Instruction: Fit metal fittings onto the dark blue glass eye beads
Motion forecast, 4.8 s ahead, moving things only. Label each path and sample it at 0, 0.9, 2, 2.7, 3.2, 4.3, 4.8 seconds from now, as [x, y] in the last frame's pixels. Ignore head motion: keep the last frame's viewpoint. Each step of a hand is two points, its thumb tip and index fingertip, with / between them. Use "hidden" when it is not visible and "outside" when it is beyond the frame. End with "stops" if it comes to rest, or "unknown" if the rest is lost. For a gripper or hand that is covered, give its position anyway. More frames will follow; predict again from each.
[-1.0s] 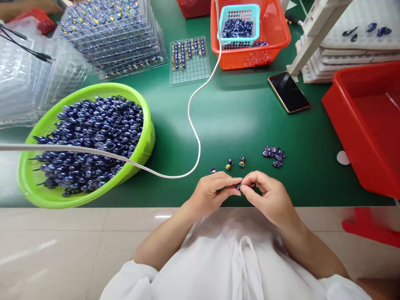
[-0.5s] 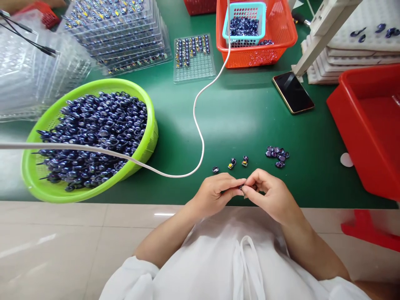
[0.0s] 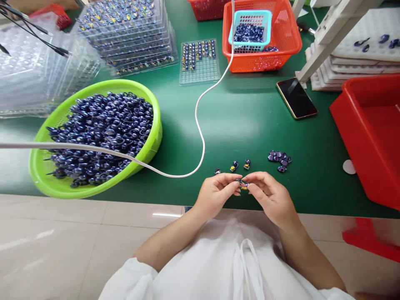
dark blue bead with metal fitting: [242, 185] [244, 186] [244, 190] [247, 194] [246, 193] [254, 198] [243, 180]
left hand: [241, 183]/[243, 179] [243, 185]/[247, 181] [245, 186]/[246, 184] [249, 189]/[249, 185] [245, 191]/[251, 186] [248, 194]/[258, 192] [245, 179]/[246, 175]
right hand: [249, 186]/[246, 181] [251, 190]/[248, 187] [259, 195]/[246, 195] [256, 195]/[250, 192] [255, 192]/[250, 190] [262, 191]/[259, 193] [281, 172]/[281, 172]

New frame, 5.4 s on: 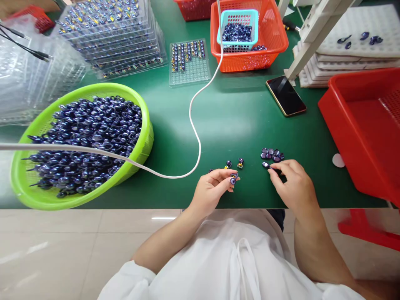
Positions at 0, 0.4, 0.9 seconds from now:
dark blue bead with metal fitting: [234, 179] [241, 185] [232, 182]
small dark blue oval cap: [267, 167] [254, 182] [238, 180]
left hand: [236, 178]/[237, 174] [244, 183]/[246, 179] [235, 180]/[236, 177]
right hand: [272, 170]/[270, 167] [256, 186]/[255, 182] [246, 186]/[240, 180]

